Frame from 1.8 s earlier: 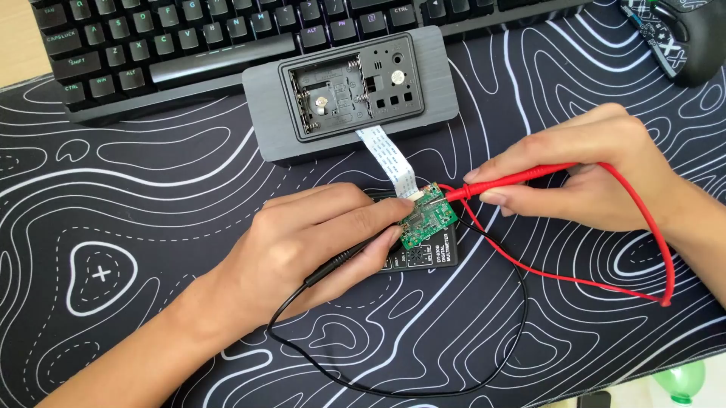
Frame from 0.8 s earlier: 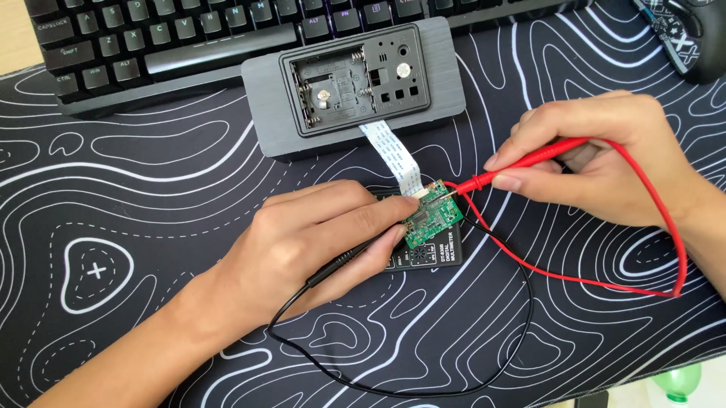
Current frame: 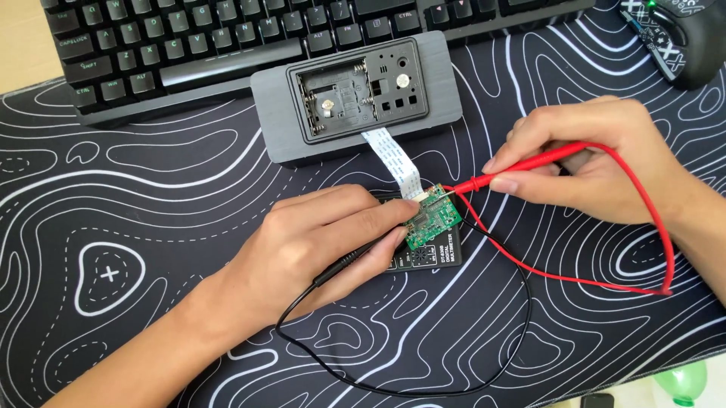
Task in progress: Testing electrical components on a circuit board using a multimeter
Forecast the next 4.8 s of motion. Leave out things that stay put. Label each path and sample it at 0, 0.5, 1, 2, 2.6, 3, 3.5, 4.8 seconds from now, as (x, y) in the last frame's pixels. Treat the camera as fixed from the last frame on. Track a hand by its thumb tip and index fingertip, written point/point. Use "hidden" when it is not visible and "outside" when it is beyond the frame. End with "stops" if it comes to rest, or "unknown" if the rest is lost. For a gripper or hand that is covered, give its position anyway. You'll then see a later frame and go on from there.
red multimeter probe: (516, 168) (516, 171) (518, 176) (510, 147) (516, 151) (519, 153) (514, 164) (515, 188)
right hand: (494, 190)/(490, 170) (493, 194)/(488, 176) (490, 202)/(489, 178) (481, 159)/(478, 165) (484, 161)/(478, 164) (483, 163)/(479, 168) (478, 176)/(474, 179) (482, 198)/(474, 193)

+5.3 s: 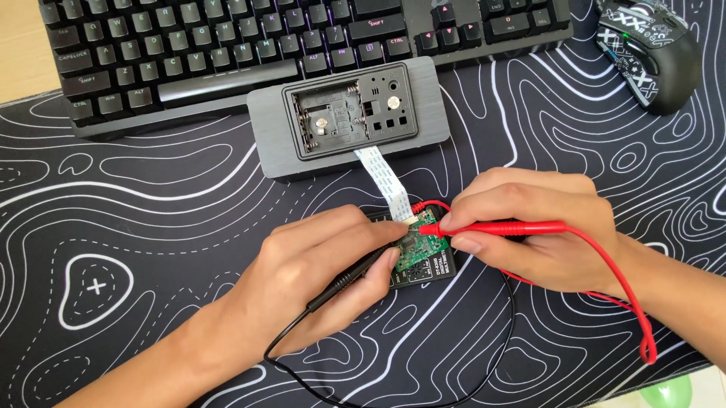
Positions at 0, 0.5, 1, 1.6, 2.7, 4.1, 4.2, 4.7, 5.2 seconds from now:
red multimeter probe: (490, 229) (476, 233) (478, 243) (480, 241) (496, 230) (496, 206) (496, 206) (482, 218) (511, 198)
black multimeter probe: (348, 278) (349, 272) (355, 265) (351, 261) (345, 266) (332, 271) (333, 274) (338, 280) (340, 280)
left hand: (395, 255)/(406, 232) (395, 254)/(409, 236) (397, 258)/(398, 228) (397, 247)/(395, 247) (393, 244)/(397, 245) (384, 253)/(385, 247) (382, 256)/(387, 248) (386, 255)/(388, 243) (386, 258)/(389, 249)
right hand: (454, 238)/(447, 222) (439, 251)/(418, 227) (432, 254)/(410, 234) (434, 254)/(411, 234) (455, 241)/(428, 225) (449, 216)/(431, 209) (448, 216)/(432, 211) (440, 237)/(420, 217) (462, 204)/(448, 202)

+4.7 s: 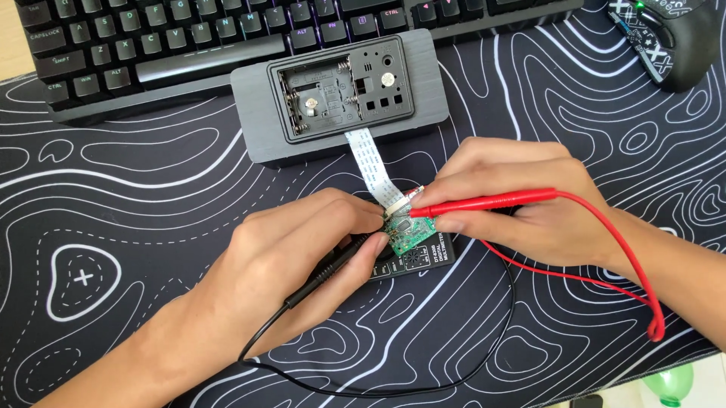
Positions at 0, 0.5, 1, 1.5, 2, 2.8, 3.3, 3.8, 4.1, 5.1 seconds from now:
red multimeter probe: (482, 203) (514, 181) (515, 184) (505, 195) (506, 184) stops
black multimeter probe: (329, 270) (331, 270) (346, 261) (354, 256) (344, 284) (348, 289) (351, 277) (354, 274) stops
green circuit board with ribbon cable: (408, 226) (414, 222) (420, 220) stops
left hand: (380, 243)/(382, 229) (380, 246)/(383, 236) (393, 238)/(402, 214) (398, 236)/(411, 211) (399, 240)/(394, 220) (403, 232)/(392, 221) (406, 234)/(398, 222) (408, 233)/(403, 218) stops
right hand: (438, 224)/(417, 203) (461, 188)/(447, 186) (461, 189)/(444, 187) (455, 205)/(432, 197) (455, 194)/(438, 192) stops

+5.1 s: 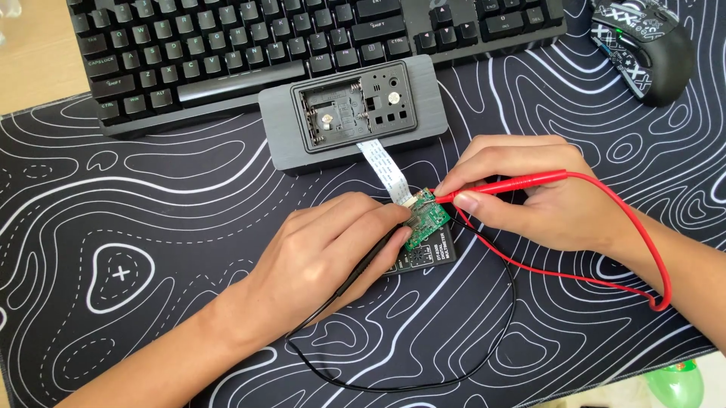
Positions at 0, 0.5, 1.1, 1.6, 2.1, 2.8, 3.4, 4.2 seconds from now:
red multimeter probe: (499, 187) (502, 192) (497, 191) (490, 208) (487, 210) (494, 200) (493, 199) (497, 185)
right hand: (454, 198)/(438, 196) (457, 206)/(444, 206) (455, 205)/(442, 201) (449, 223)/(431, 214) (447, 223)/(427, 214) (453, 217)/(439, 208) (453, 223)/(453, 208) (458, 206)/(461, 194)

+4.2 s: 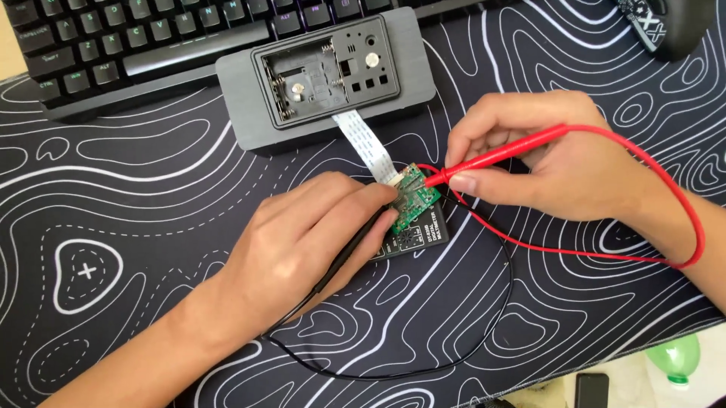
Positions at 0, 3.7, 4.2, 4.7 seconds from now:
red multimeter probe: (493, 156) hidden hidden (552, 156)
green circuit board with ribbon cable: (411, 197) (407, 182) (408, 187) (410, 193)
left hand: (392, 214)/(389, 194) (388, 198)/(386, 180) (391, 204)/(388, 182) (390, 210)/(388, 189)

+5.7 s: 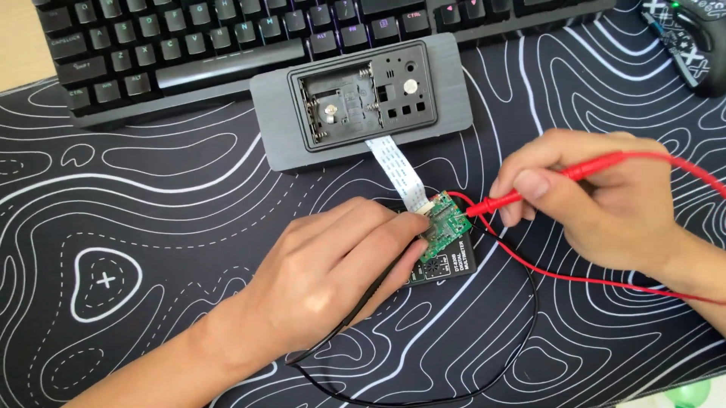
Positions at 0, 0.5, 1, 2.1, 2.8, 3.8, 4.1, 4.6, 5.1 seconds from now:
red multimeter probe: (541, 185) (553, 245) (551, 271) (555, 220) (550, 259) (539, 265) (542, 254) (542, 256) (529, 245)
black multimeter probe: (375, 283) (367, 299) hidden (373, 296) (373, 296) (373, 290) (373, 284) stops
green circuit board with ribbon cable: (444, 224) (438, 221) (438, 210) (441, 216) (441, 217) (443, 215) (436, 222) (440, 229) (439, 228)
right hand: (518, 174)/(496, 190) (529, 251)/(505, 235) (518, 262)/(485, 238) (519, 214)/(491, 217) (509, 247)/(481, 235) (496, 242)/(471, 240) (494, 240)/(467, 239) (490, 240)/(465, 236) (487, 232)/(469, 225)

